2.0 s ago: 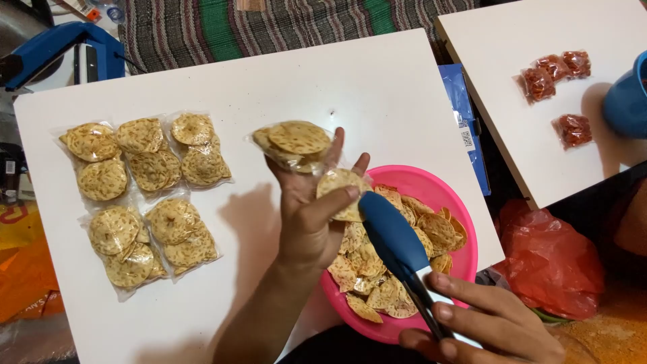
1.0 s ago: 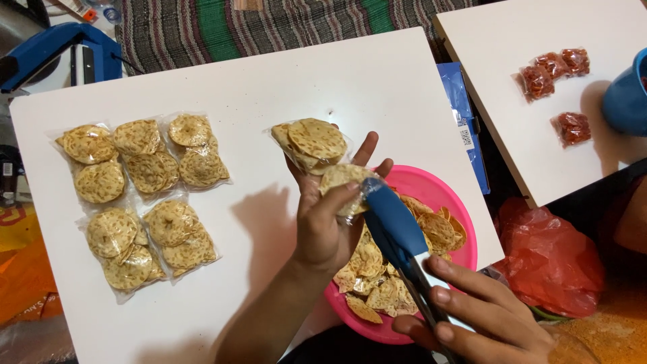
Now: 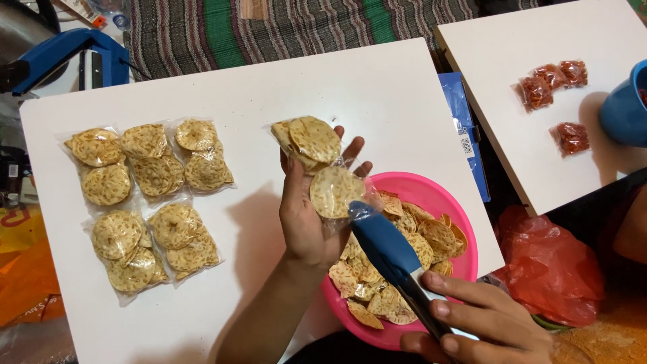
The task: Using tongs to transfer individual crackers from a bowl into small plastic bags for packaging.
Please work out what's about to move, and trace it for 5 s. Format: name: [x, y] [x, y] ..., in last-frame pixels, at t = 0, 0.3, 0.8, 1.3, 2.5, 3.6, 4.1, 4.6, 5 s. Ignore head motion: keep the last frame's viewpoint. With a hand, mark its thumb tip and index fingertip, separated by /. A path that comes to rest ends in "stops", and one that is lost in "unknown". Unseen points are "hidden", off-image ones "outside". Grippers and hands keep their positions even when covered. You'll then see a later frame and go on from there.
blue-tipped metal tongs: [418, 290] [412, 285] [410, 283] [410, 283] [529, 271] [510, 263] [478, 313] [449, 360] [478, 349]
clear plastic bag of crackers: [321, 167] [318, 162] [319, 162] [315, 158] [280, 155] [290, 158] [339, 180] [355, 189] [351, 192]
pale round cracker: [337, 192] [335, 187] [333, 187] [327, 182] [293, 176] [303, 179] [336, 198] [348, 208] [345, 210]
curved golden cracker: hidden hidden hidden hidden hidden hidden hidden [341, 268] [353, 262]
left hand: [297, 164]/[305, 124] [290, 156]/[333, 123] [284, 157]/[327, 121] [282, 153]/[342, 127] [259, 163]/[278, 117] [260, 160]/[287, 117] [314, 159]/[359, 146] [336, 166]/[384, 151] [331, 165]/[383, 156]
right hand: [413, 349]/[442, 339] [405, 338]/[435, 329] [402, 342]/[433, 324] [400, 347]/[432, 328] [521, 276]/[561, 261] [425, 254]/[448, 216] unknown

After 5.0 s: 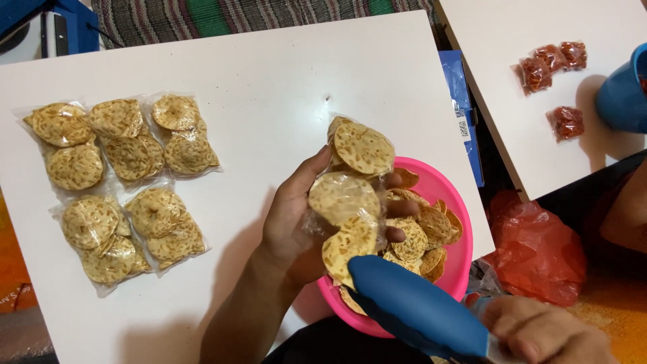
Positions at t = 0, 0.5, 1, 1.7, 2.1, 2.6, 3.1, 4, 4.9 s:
blue-tipped metal tongs: [475, 344] [452, 296] [430, 275] [429, 269] [428, 269] [429, 267] [433, 269] [529, 237] [529, 271]
clear plastic bag of crackers: [351, 179] [348, 167] [312, 138] [310, 137] [307, 138] [306, 137] [315, 137] [292, 134] [291, 133]
pale round cracker: [344, 198] [336, 189] [324, 165] [322, 171] [318, 169] [313, 163] [322, 162] [289, 152] [288, 152]
curved golden cracker: [349, 251] [356, 194] [338, 159] [343, 151] [338, 157] [332, 151] [342, 149] [314, 143] [314, 143]
left hand: [330, 148]/[389, 140] [337, 158]/[361, 151] [319, 138]/[341, 120] [287, 137]/[310, 91] [271, 126]/[303, 93] [270, 127]/[303, 96] [284, 129]/[323, 102] [254, 126]/[288, 98] [254, 126]/[294, 96]
right hand: outside [442, 349]/[506, 340] [410, 328]/[461, 301] [410, 302]/[451, 294] [414, 307]/[453, 294] [412, 304]/[458, 286] [415, 304]/[457, 295] [457, 262]/[506, 211] [486, 307]/[532, 237]

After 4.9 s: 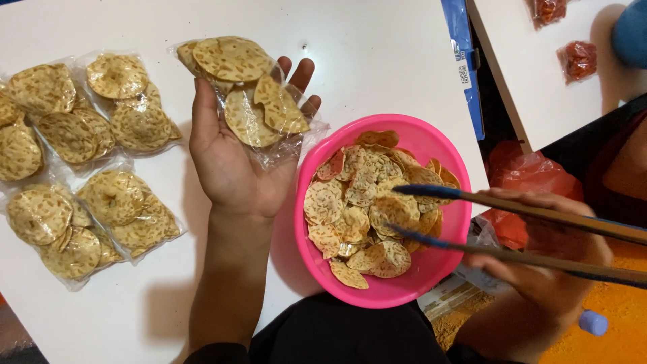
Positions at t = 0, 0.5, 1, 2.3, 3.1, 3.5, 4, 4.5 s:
blue-tipped metal tongs: [526, 235] [527, 190] [518, 241] [488, 199] [459, 183] [475, 185] [447, 258] [441, 251]
clear plastic bag of crackers: [251, 94] [258, 97] [256, 99] [266, 102] [310, 109] [287, 100] [252, 98] [262, 106]
pale round cracker: [250, 118] [257, 121] [254, 122] [268, 139] [307, 146] [287, 129] [253, 113] hidden
curved golden cracker: [280, 105] [287, 111] [285, 111] [300, 123] [343, 137] [325, 116] [284, 97] [297, 111]
folded oblong cracker: hidden hidden hidden [345, 209] [350, 210] [338, 180] [313, 147] [289, 143]
left hand: [200, 87]/[248, 46] [209, 88]/[258, 48] [209, 89]/[257, 50] [195, 109]/[264, 46] [343, 174]/[322, 59] [332, 146]/[299, 55] [299, 118]/[235, 59] [204, 107]/[245, 46]
right hand: [478, 274]/[531, 198] [442, 200]/[497, 155] [477, 268]/[545, 217] [480, 209]/[495, 173] [479, 175]/[450, 163] [490, 190]/[472, 163] [431, 301]/[476, 269] [462, 282]/[467, 280]

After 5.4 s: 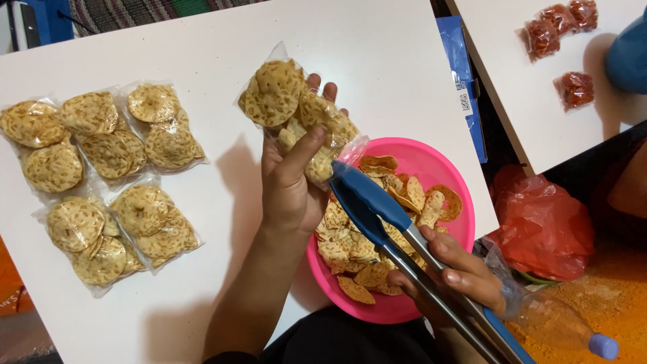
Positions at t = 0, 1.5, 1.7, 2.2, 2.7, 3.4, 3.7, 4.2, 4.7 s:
blue-tipped metal tongs: [425, 263] [513, 251] [512, 234] [458, 313] [440, 301] [447, 302] [454, 292] [501, 295] [465, 291]
clear plastic bag of crackers: [298, 116] [278, 119] [279, 121] [274, 122] [283, 121] [285, 123] [284, 123] [284, 123] [300, 130]
curved golden cracker: [329, 119] [305, 117] [305, 120] [300, 122] [309, 122] [311, 125] [309, 125] [309, 123] [324, 132]
folded oblong cracker: [306, 154] [280, 139] [279, 139] [274, 139] [282, 139] [285, 140] [283, 142] [282, 138] [298, 147]
round speckled cracker: hidden hidden hidden [394, 214] [394, 214] [394, 214] [400, 205] [410, 209] [370, 193]
left hand: [321, 136]/[287, 79] [223, 120]/[273, 83] [233, 118]/[268, 84] [232, 120]/[264, 87] [239, 118]/[274, 86] [244, 119]/[279, 87] [241, 120]/[276, 89] [238, 117]/[285, 88] [258, 124]/[303, 96]
right hand: [402, 286]/[450, 272] [451, 275]/[517, 212] [461, 273]/[515, 190] [438, 337]/[473, 303] [404, 309]/[426, 280] [415, 312]/[442, 278] [439, 304]/[454, 285] [498, 338]/[543, 318] [453, 337]/[523, 339]

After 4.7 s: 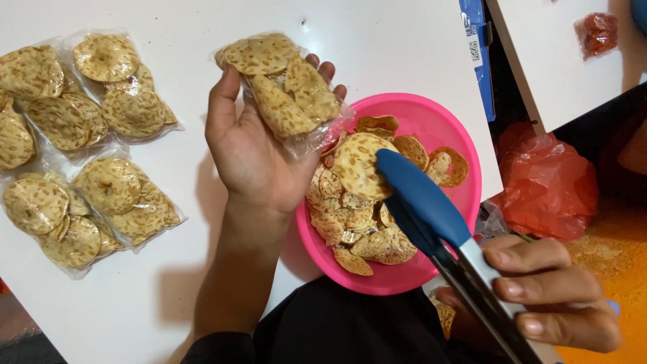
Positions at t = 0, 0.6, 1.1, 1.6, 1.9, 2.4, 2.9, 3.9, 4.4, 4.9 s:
blue-tipped metal tongs: [469, 271] [460, 263] [451, 256] [457, 251] [452, 251] [447, 248] [443, 247] [441, 244] [437, 236] [430, 231]
clear plastic bag of crackers: [282, 88] [289, 90] [284, 82] [281, 79] [272, 81] [283, 80] [280, 87] [268, 80] [291, 86] [297, 75]
curved golden cracker: [311, 90] [319, 92] [315, 82] [313, 79] [302, 81] [316, 86] [313, 89] hidden hidden hidden
folded oblong cracker: [280, 108] [286, 111] [285, 105] [301, 119] [292, 122] [294, 122] [288, 117] hidden hidden hidden
round speckled cracker: [366, 166] [355, 149] [352, 146] [361, 139] [355, 142] [349, 142] [349, 145] [348, 146] [344, 134] [353, 115]
left hand: [229, 80]/[285, 44] [244, 81]/[302, 48] [238, 76]/[289, 40] [296, 95]/[274, 38] [288, 103]/[264, 43] [280, 87]/[282, 34] [250, 85]/[286, 43] [300, 114]/[231, 40] [301, 109]/[279, 42] [318, 142]/[280, 37]
right hand: [453, 317]/[532, 325] [451, 316]/[505, 316] [436, 297]/[508, 304] [440, 286]/[516, 300] [437, 290]/[511, 298] [434, 287]/[505, 292] [429, 287]/[493, 291] [430, 295]/[492, 291] [423, 259]/[482, 265] [408, 250]/[466, 262]

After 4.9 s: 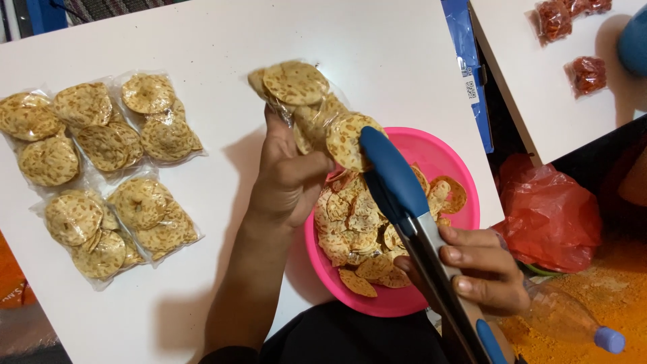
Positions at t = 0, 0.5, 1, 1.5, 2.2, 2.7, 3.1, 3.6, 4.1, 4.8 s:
blue-tipped metal tongs: [429, 248] [490, 274] [537, 279] [576, 255] [523, 288] [523, 283] [589, 239] [520, 310] [478, 286] [450, 270]
clear plastic bag of crackers: [307, 108] [367, 127] [414, 221] [396, 235] [393, 201] [390, 196] [396, 198] [396, 192] [399, 187] [411, 192]
round speckled cracker: [354, 142] [402, 171] [439, 184] [462, 176] [420, 238] [423, 233] [484, 145] [405, 234] [408, 204] [409, 188]
left hand: [325, 166]/[293, 77] [369, 181]/[352, 151] [396, 217]/[417, 198] [389, 227]/[400, 212] [390, 210]/[387, 206] [383, 196]/[388, 183] [390, 208]/[389, 189] [391, 184]/[390, 179] [394, 189]/[399, 186] [410, 223]/[436, 171]
right hand: [409, 267]/[462, 276] [472, 324]/[551, 325] [511, 309]/[608, 313] [579, 316]/outside [591, 302]/[589, 288] [585, 301]/[588, 284] [606, 273]/[646, 248] [606, 363]/[628, 358] [453, 311]/[538, 305] [427, 305]/[461, 301]

